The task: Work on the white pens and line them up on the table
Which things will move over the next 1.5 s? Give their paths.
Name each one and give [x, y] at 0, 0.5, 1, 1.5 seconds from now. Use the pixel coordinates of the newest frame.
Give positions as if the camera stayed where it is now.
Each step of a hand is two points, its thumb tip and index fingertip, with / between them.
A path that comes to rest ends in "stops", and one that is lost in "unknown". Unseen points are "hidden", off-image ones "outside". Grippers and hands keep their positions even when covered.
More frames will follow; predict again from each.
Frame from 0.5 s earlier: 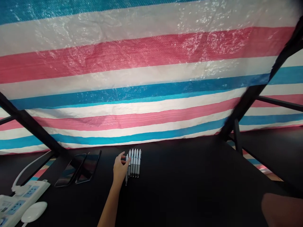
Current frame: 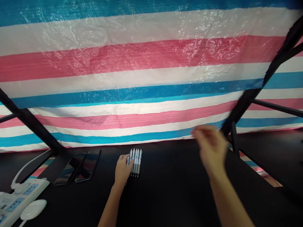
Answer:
white pen: [127, 168] [139, 171] [141, 163] [145, 162]
left hand: [133, 159]/[131, 155] [142, 162]/[141, 157] [142, 158]/[142, 157] [147, 162]/[147, 159]
right hand: [191, 133]/[189, 129] [156, 161]/[153, 156] [156, 164]/[153, 157] [156, 164]/[153, 158]

